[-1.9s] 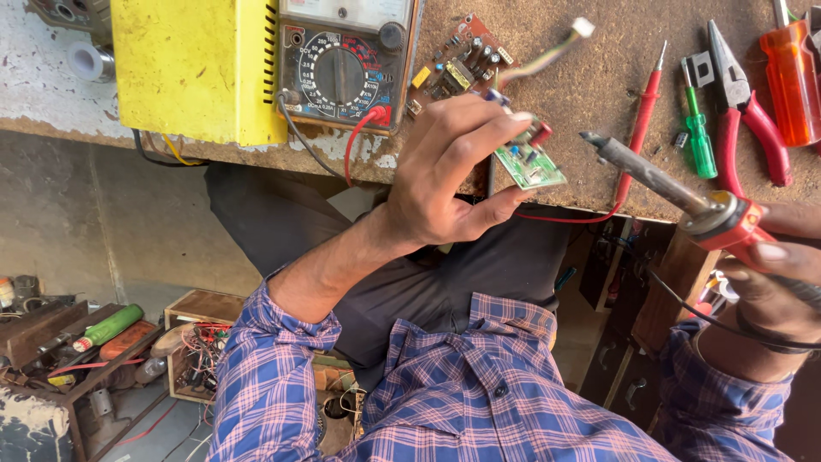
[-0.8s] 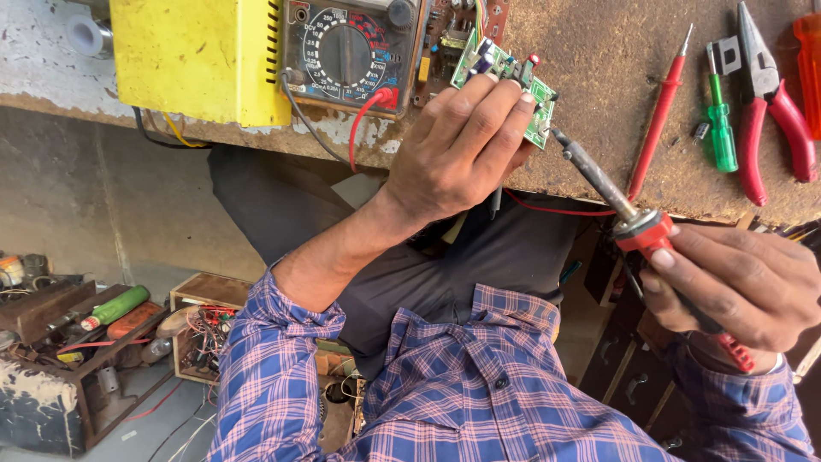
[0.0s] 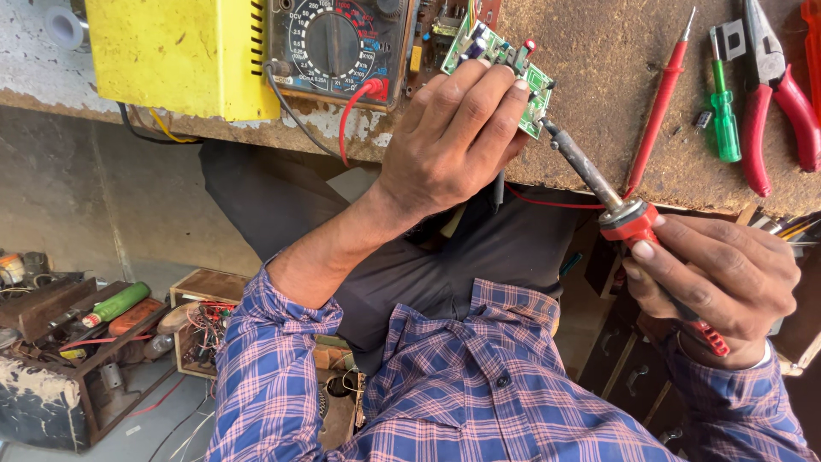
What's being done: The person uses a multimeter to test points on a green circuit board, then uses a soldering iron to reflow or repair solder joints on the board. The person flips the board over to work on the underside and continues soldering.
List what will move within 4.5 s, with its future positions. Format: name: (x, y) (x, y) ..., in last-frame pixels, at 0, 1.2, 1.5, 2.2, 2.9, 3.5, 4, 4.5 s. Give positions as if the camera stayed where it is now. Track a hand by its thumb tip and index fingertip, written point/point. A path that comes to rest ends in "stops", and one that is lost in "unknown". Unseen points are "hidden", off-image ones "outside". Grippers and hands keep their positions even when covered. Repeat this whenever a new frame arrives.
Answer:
green circuit board: (507, 74) (514, 75) (522, 138) (544, 126) (548, 135) (547, 127) stops
red-handled soldering iron: (629, 222) (667, 221) (717, 224) (684, 238) (672, 243) (702, 230) (683, 228) (673, 231)
left hand: (527, 126)/(524, 84) (525, 128)/(525, 87) (517, 174)/(501, 108) (546, 160)/(529, 101) (549, 179)/(537, 116) (545, 163)/(532, 102) (549, 154)/(535, 95) (547, 167)/(531, 107)
right hand: (623, 254)/(633, 247) (660, 255)/(677, 243) (707, 275)/(747, 244) (702, 281)/(724, 260) (678, 275)/(692, 261) (709, 271)/(737, 248) (699, 272)/(725, 250) (690, 269)/(707, 254)

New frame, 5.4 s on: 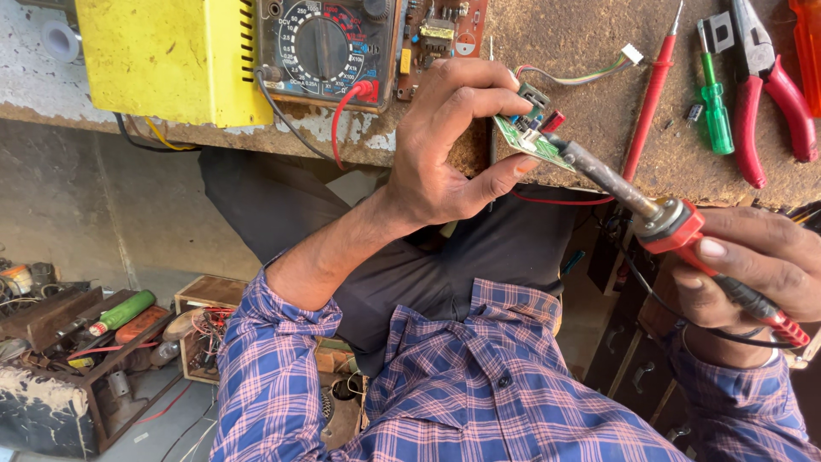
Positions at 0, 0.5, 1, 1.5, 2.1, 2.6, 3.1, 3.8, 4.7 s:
green circuit board: (531, 131) (530, 131) (530, 130) (529, 131) (528, 130) (531, 133) (529, 131) (488, 114) (497, 141)
red-handled soldering iron: (668, 227) (666, 229) (665, 228) (665, 228) (662, 228) (668, 229) (660, 231) (692, 222) (668, 224)
left hand: (532, 166)/(518, 108) (533, 169)/(517, 111) (532, 167)/(517, 109) (532, 170)/(518, 109) (532, 172)/(517, 111) (532, 176)/(519, 111) (532, 175)/(519, 111) (474, 132)/(487, 47) (541, 224)/(530, 60)
right hand: (684, 263)/(702, 244) (682, 272)/(699, 253) (681, 266)/(699, 247) (684, 270)/(703, 247) (678, 264)/(698, 246) (685, 275)/(706, 248) (676, 266)/(696, 251) (714, 273)/(727, 246) (680, 271)/(700, 252)

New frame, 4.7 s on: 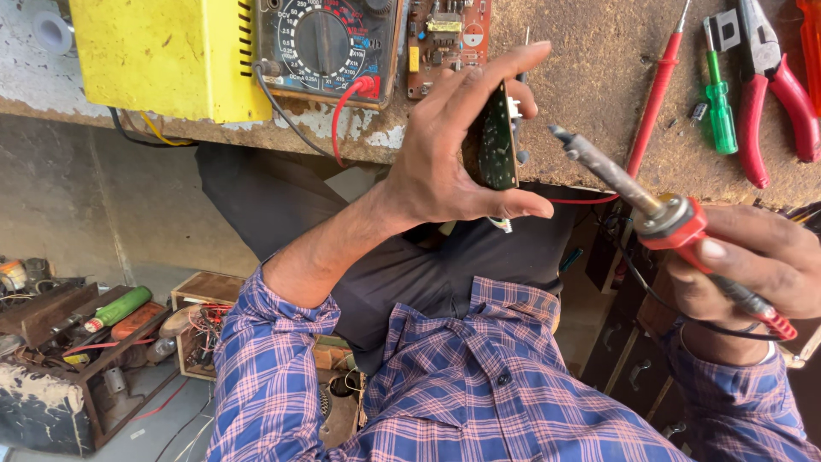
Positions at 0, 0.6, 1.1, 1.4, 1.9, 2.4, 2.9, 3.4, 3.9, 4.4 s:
green circuit board: (499, 139) (503, 150) (502, 151) (500, 152) (499, 153) (506, 157) stops
red-handled soldering iron: (671, 223) (642, 225) (644, 226) (645, 226) (646, 227) (645, 241) (636, 242) (633, 242) (639, 243) (642, 240)
left hand: (544, 224)/(534, 56) (544, 245)/(551, 76) (543, 246)/(548, 81) (542, 247)/(551, 80) (544, 245)/(549, 80) (551, 224)/(532, 100) (550, 207)/(520, 125) (551, 207)/(520, 128) (554, 208)/(525, 119) (558, 211)/(529, 120)
right hand: (683, 271)/(703, 252) (650, 264)/(664, 254) (649, 261)/(665, 258) (651, 262)/(666, 256) (652, 263)/(666, 259) (654, 287)/(675, 259) (648, 279)/(670, 254) (646, 278)/(670, 253) (651, 282)/(675, 257) (656, 281)/(678, 256)

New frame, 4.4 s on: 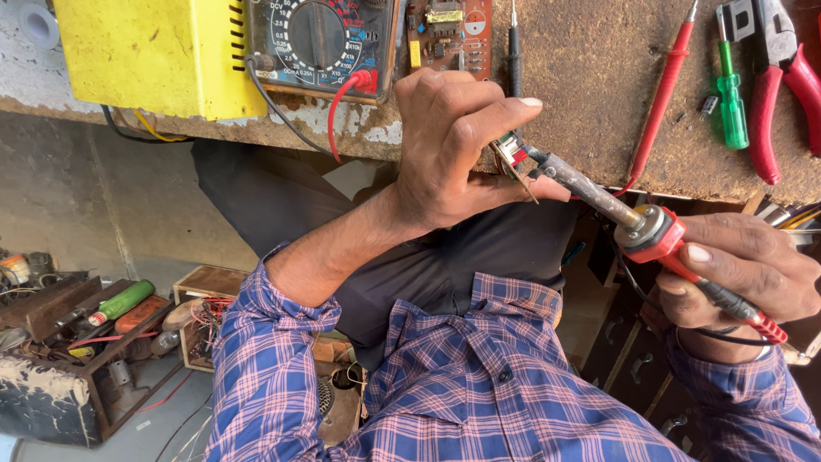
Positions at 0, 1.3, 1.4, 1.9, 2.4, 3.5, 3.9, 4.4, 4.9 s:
green circuit board: (511, 157) (510, 145) (499, 144) (495, 142) (486, 152) (472, 156) (470, 156) (493, 147) (503, 131)
red-handled soldering iron: (649, 235) outside outside outside (767, 178) (643, 205) (640, 205) (637, 207) (632, 213)
left hand: (563, 207)/(532, 113) (558, 203)/(498, 98) (548, 207)/(493, 107) (522, 230)/(474, 82) (436, 165)/(526, 51) (441, 120)/(537, 99) (432, 130)/(535, 96) (489, 181)/(534, 69) (517, 228)/(514, 62)
right hand: (663, 278)/(686, 252) outside outside outside (811, 239)/(819, 183) (669, 252)/(681, 219) (664, 253)/(677, 221) (646, 251)/(664, 227) (632, 259)/(652, 237)

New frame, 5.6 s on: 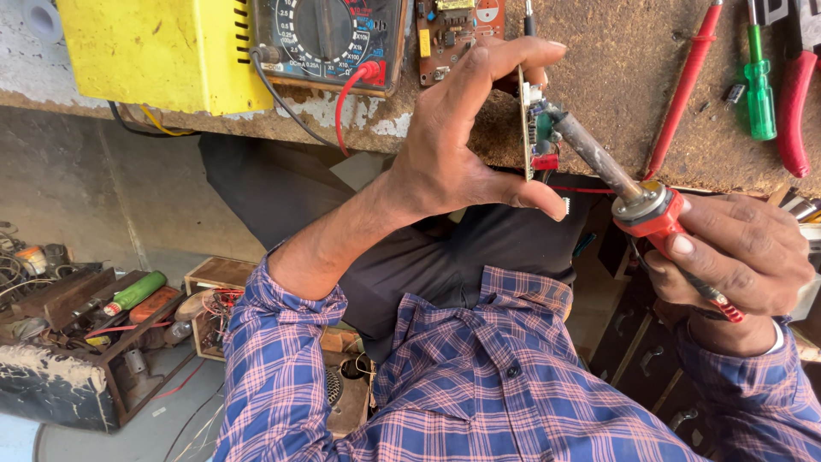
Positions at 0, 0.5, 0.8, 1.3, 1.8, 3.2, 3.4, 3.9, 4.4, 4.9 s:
green circuit board: (535, 126) (537, 126) (533, 128) (530, 132) (535, 140) (539, 139) (535, 140) (537, 142) (541, 127) (542, 125)
red-handled soldering iron: (648, 210) (656, 211) (683, 217) (665, 222) (665, 233) (663, 221) (665, 210) (676, 192) outside outside
left hand: (558, 226)/(552, 53) (554, 227)/(551, 59) (565, 219)/(544, 64) (579, 182)/(540, 86) (576, 186)/(546, 99) (584, 179)/(547, 91) (583, 179)/(545, 91) (580, 183)/(545, 95) (581, 178)/(548, 72) (582, 175)/(539, 80)
right hand: (646, 264)/(665, 246) (649, 257)/(666, 239) (687, 262)/(707, 251) (690, 284)/(703, 245) (693, 289)/(702, 249) (692, 276)/(701, 239) (703, 257)/(702, 220) (753, 236)/(718, 198) outside outside

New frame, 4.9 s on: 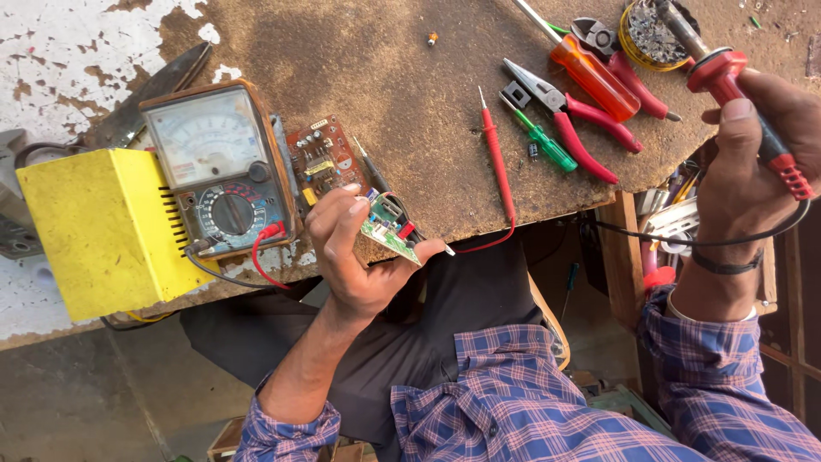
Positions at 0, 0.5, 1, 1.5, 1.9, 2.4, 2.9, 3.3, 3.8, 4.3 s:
green circuit board: (389, 228) (390, 234) (387, 231) (393, 238) (406, 244) stops
red-handled soldering iron: (716, 72) (730, 75) (577, 192) (575, 201) (563, 211) (559, 211) (564, 210) (566, 262) (556, 269) (572, 271)
left hand: (443, 245)/(362, 209) (445, 260)/(359, 221) (436, 253)/(357, 210) (442, 271)/(373, 216) (449, 277)/(392, 224) (452, 277)/(398, 229) (453, 276)/(399, 230) (450, 275)/(389, 227) stops
right hand: (737, 105)/(747, 83) (756, 115)/(756, 92) (623, 194)/(597, 192) (623, 183)/(585, 207) (612, 190)/(581, 208) (604, 192)/(578, 209) (618, 190)/(587, 207) (585, 282)/(578, 258) (578, 274)/(565, 250) (587, 287)/(565, 267)

